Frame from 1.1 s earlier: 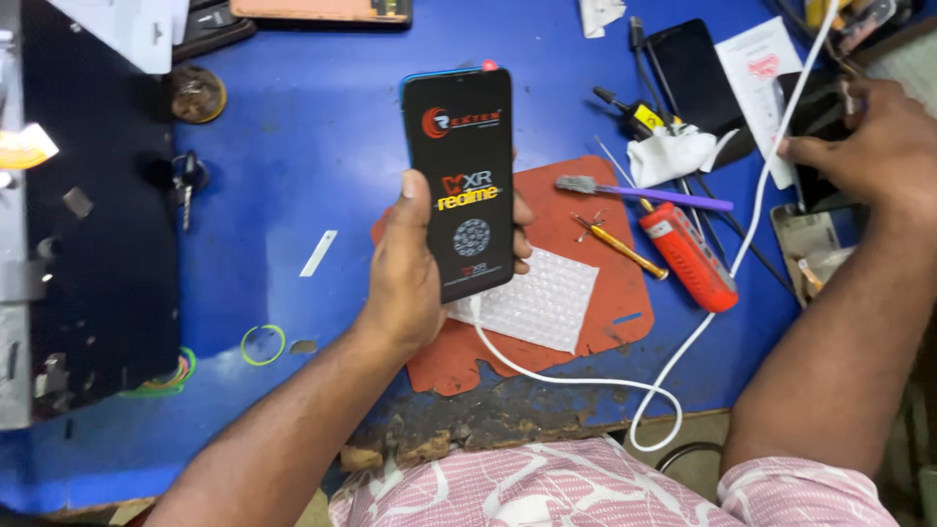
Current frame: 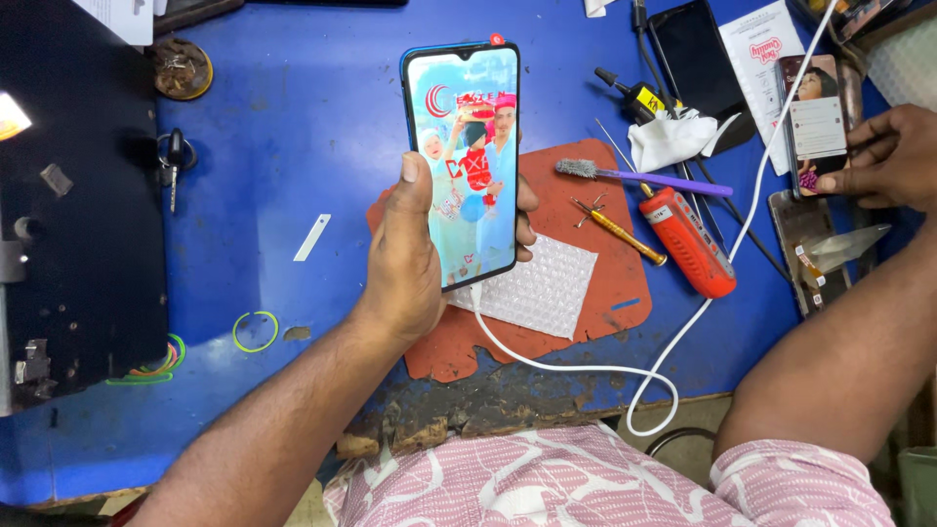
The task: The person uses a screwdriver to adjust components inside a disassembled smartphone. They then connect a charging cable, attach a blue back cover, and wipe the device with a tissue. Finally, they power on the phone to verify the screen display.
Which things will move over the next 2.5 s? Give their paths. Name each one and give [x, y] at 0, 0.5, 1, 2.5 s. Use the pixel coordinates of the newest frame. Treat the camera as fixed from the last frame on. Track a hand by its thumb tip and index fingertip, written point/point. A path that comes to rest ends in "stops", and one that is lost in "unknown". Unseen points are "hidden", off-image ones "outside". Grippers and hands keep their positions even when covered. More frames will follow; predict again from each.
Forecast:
white charging cable: [682, 331] [678, 328] [684, 330] [724, 296]
right hand: [819, 184]/[850, 153] [811, 182]/[846, 156] [837, 96]/[861, 79] [538, 216]/[537, 165]

